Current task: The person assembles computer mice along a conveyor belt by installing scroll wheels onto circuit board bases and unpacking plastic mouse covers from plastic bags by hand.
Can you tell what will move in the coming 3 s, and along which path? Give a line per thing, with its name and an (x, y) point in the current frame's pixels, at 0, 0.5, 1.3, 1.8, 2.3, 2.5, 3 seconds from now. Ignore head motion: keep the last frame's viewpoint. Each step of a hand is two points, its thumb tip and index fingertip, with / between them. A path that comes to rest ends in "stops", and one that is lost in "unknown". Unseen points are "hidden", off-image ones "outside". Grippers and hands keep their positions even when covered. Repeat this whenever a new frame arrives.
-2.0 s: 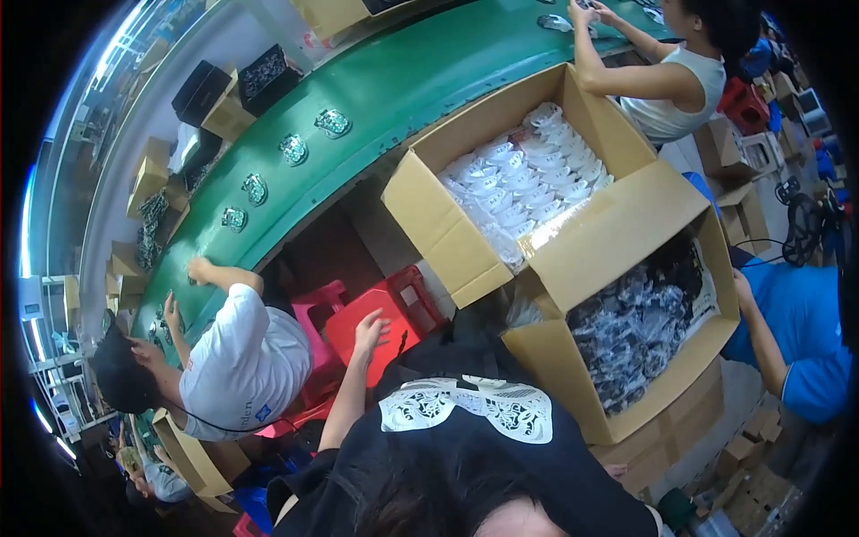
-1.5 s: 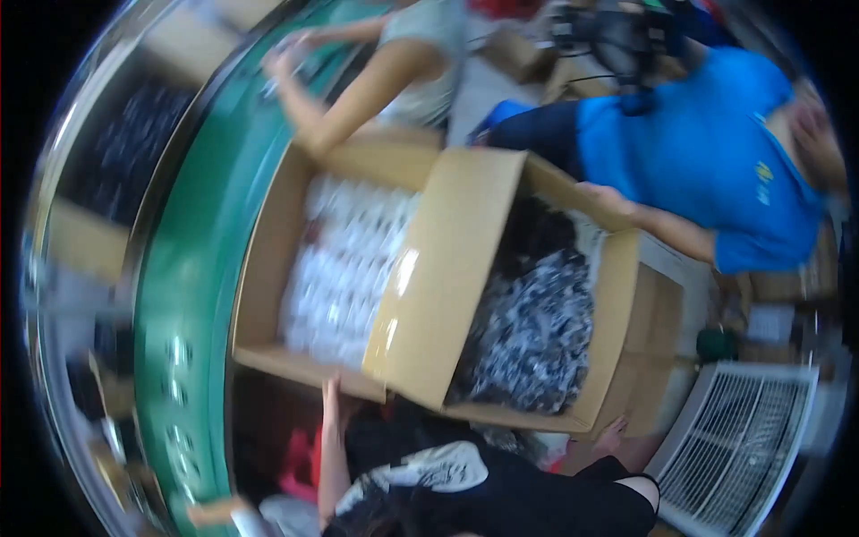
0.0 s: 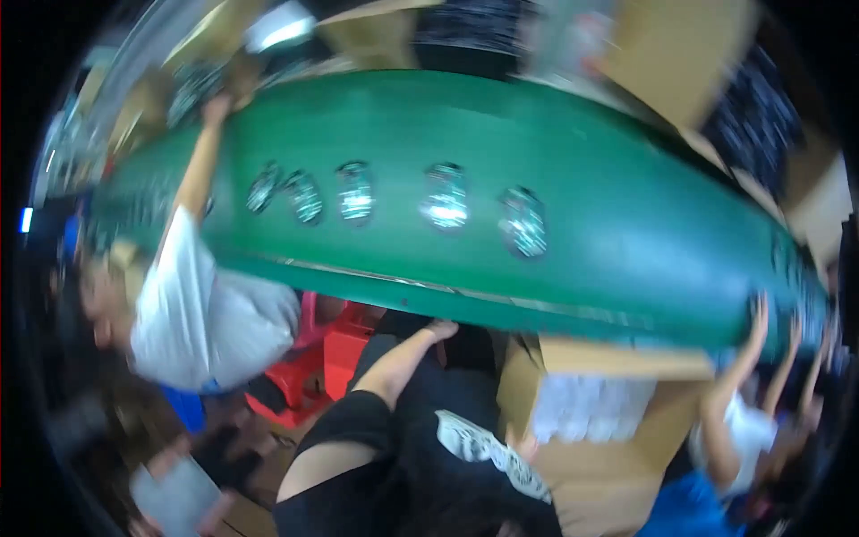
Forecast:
red plastic stool: (349, 352) (342, 366) hidden hidden (433, 309) (399, 314) (299, 327)
left hand: (449, 323)/(443, 313) (377, 297)/(370, 294) (476, 236)/(479, 227) (479, 264)/(490, 257) (447, 291)/(463, 286) (422, 349)/(435, 360) (417, 306)/(434, 317)
right hand: (748, 373)/(751, 343) (637, 265)/(631, 235) (517, 459)/(536, 443) (506, 437)/(519, 437) (517, 428)/(536, 426) stops

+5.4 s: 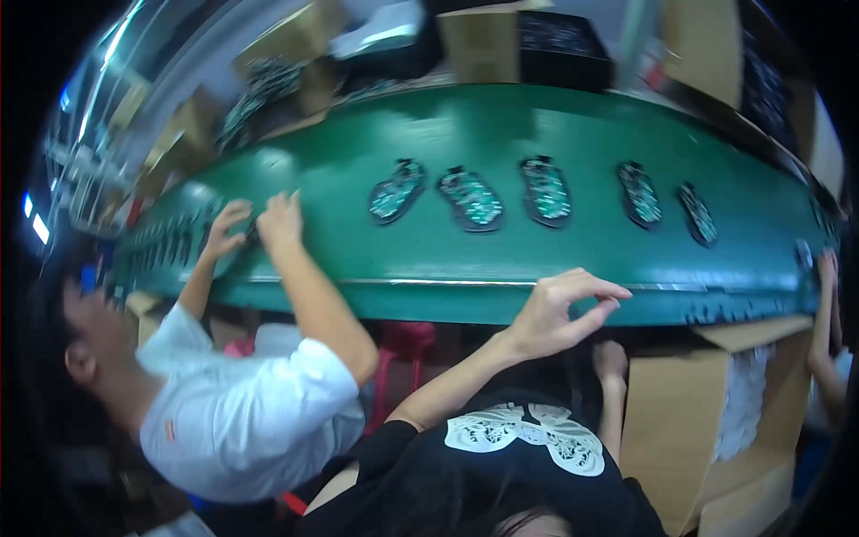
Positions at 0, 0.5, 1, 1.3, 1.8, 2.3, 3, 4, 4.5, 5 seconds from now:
black mouse base with green circuit board: (697, 213) (697, 213) (697, 213) (697, 213) (697, 213) (697, 213) (697, 213) (697, 213) (707, 241) (708, 244)
handful of black scroll wheels: hidden hidden hidden (558, 41) (592, 23) (635, 251) (615, 214) stops
black scroll wheel: hidden hidden hidden hidden hidden hidden (659, 235) (730, 225) (709, 217) (710, 225)
left hand: (619, 306)/(636, 295) (585, 211)/(594, 195) (513, 213)/(521, 202) (487, 201)/(493, 193) (471, 200)/(477, 191) (582, 251)/(604, 221) (609, 169)/(635, 153) (668, 234)/(695, 214) (685, 264)/(708, 240) (679, 265)/(704, 249)
right hand: (602, 353)/(606, 358) (625, 62)/(617, 70) (551, 50)/(566, 36) (538, 50)/(548, 38) (570, 26)/(574, 18) (627, 258)/(627, 233) (673, 258)/(665, 229) (722, 242)/(726, 217) (713, 234)/(708, 204) (717, 242)/(713, 219)

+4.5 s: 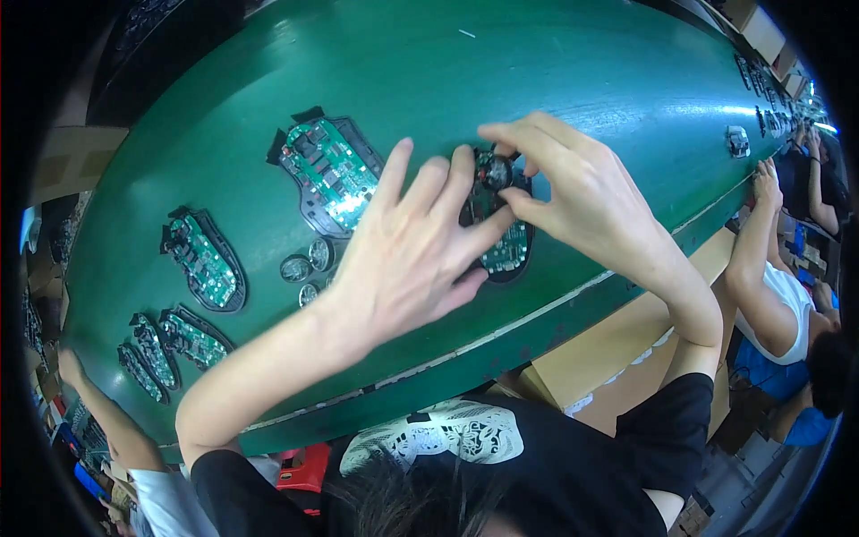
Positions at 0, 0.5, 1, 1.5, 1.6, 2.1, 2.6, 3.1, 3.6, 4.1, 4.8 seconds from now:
black mouse base with green circuit board: (499, 219) (503, 225) (506, 223) (496, 237) (497, 237) (502, 231) (674, 45) (694, 48) stops
black mouse base with green circuit board: (329, 172) (329, 172) (329, 172) (329, 172) (329, 172) (329, 172) (350, 171) (406, 136) (434, 155) (473, 243) (480, 237)
black scroll wheel: (495, 172) (499, 193) (496, 197) (471, 229) (471, 229) (471, 229) hidden hidden hidden hidden hidden
black scroll wheel: hidden hidden hidden hidden hidden hidden hidden (371, 233) (412, 256) (452, 207) (460, 206)
left hand: (466, 268)/(503, 212) (452, 276)/(498, 230) (450, 277)/(498, 231) (408, 280)/(495, 241) (406, 280)/(494, 248) (424, 294)/(495, 234) (330, 283)/(363, 195) (318, 212)/(349, 144) (398, 196)/(429, 143) (406, 295)/(451, 245) (413, 284)/(459, 243)
right hand: (514, 192)/(491, 138) (524, 212)/(507, 174) (531, 229)/(511, 181) (547, 271)/(550, 258) (536, 276)/(543, 263) (506, 298)/(513, 250) (661, 62)/(669, 50) (484, 288)/(443, 261) (412, 278)/(398, 239) (475, 213)/(446, 181) (479, 225)/(452, 179)

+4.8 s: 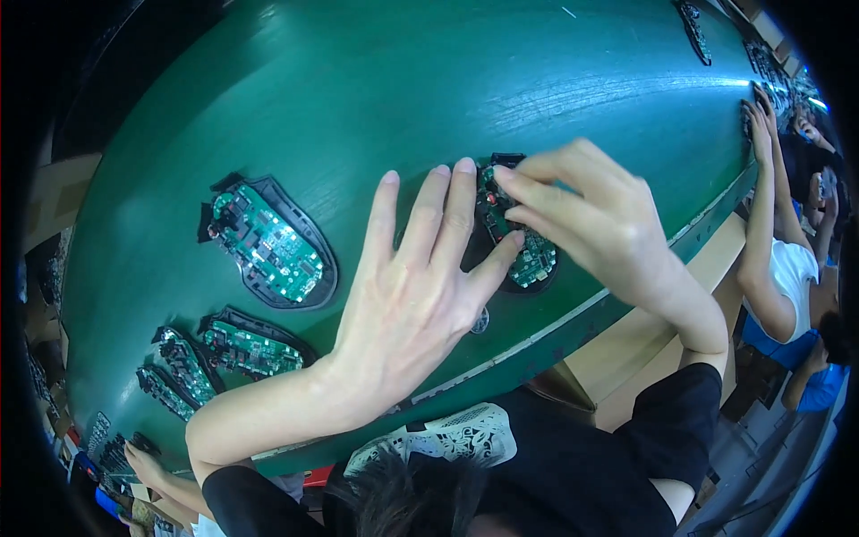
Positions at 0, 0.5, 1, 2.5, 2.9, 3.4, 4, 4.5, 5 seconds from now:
black mouse base with green circuit board: (517, 226) (517, 227) (498, 242) (689, 24) (698, 22) stops
black mouse base with green circuit board: (272, 242) (272, 242) (272, 242) (305, 234) (320, 194) (405, 263) (417, 266) (411, 272) (417, 261)
black scroll wheel: (505, 199) (502, 203) (464, 233) hidden hidden hidden hidden hidden hidden
black scroll wheel: hidden hidden hidden (499, 282) (505, 258) (355, 274) (344, 266) (355, 265) (365, 251)
left hand: (454, 279)/(501, 235) (453, 271)/(505, 236) (429, 288)/(494, 256) (291, 283)/(293, 184) (311, 264)/(324, 195) (363, 326)/(387, 271) (372, 330)/(397, 287) (377, 332)/(398, 287) (380, 325)/(411, 277)
right hand: (522, 216)/(501, 172) (542, 219)/(516, 177) (548, 270)/(559, 261) (686, 49)/(701, 39) (517, 254)/(504, 209) (391, 269)/(374, 220) (409, 267)/(356, 224) (421, 267)/(368, 217) (469, 271)/(394, 229)

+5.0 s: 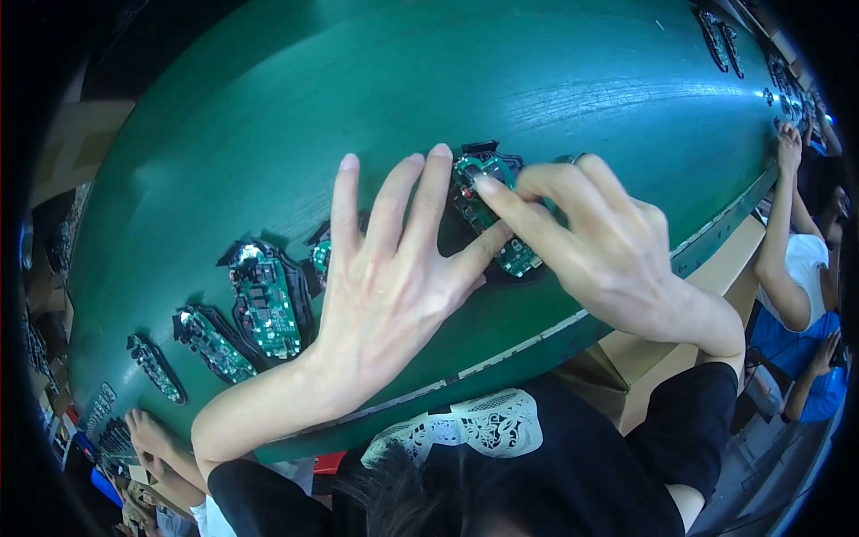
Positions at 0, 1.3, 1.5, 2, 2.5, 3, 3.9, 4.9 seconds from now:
black mouse base with green circuit board: (497, 212) (622, 0) (672, 17) (698, 19) stops
black mouse base with green circuit board: (322, 255) (322, 255) (322, 255) (418, 241) (490, 245) (503, 243) (491, 254) (492, 249)
black scroll wheel: (632, 148) (632, 148) (632, 148) (632, 148) (497, 243) (482, 220) (463, 246) (463, 246)
left hand: (448, 276)/(489, 227) (380, 269)/(431, 163) (364, 272)/(397, 172) (383, 309)/(415, 240) (427, 312)/(474, 265) (436, 304)/(486, 256) (424, 306)/(491, 265) (422, 300)/(504, 263)
right hand: (543, 223)/(493, 175) (614, 42)/(628, 10) (664, 40)/(675, 21) (621, 150)/(616, 100) (509, 254)/(493, 208) (506, 248)/(466, 197) (563, 258)/(555, 232) (542, 289)/(550, 276)

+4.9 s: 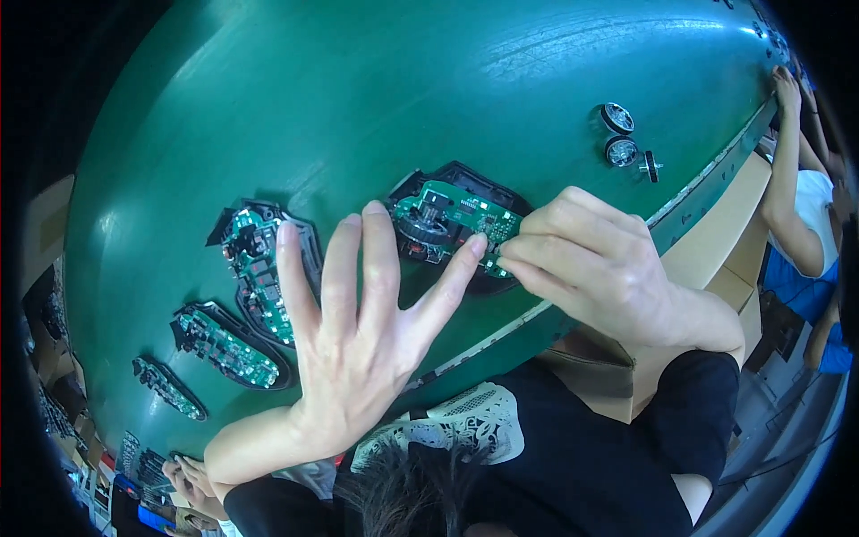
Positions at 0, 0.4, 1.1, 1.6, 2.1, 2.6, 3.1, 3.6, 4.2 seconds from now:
black mouse base with green circuit board: (456, 226) (464, 219) outside outside stops
black mouse base with green circuit board: (266, 268) (266, 268) (266, 268) (309, 235) (462, 236) (484, 233) stops
black scroll wheel: (650, 166) (650, 166) (666, 158) (668, 151) (455, 218) (433, 236) (437, 229) (444, 228) (447, 251)
left hand: (392, 291)/(468, 241) (397, 296)/(471, 239) outside (274, 355)/(258, 254) (421, 333)/(470, 281) (422, 324)/(473, 267) (429, 321)/(476, 261) (428, 327)/(472, 268) (419, 321)/(475, 273)
right hand: (517, 263)/(520, 248) (534, 268)/(525, 249) (656, 177)/(660, 135) (653, 171)/(643, 115) (474, 243)/(444, 187) (495, 243)/(442, 215) (499, 231)/(439, 215) (496, 233)/(432, 193) (552, 238)/(514, 197)

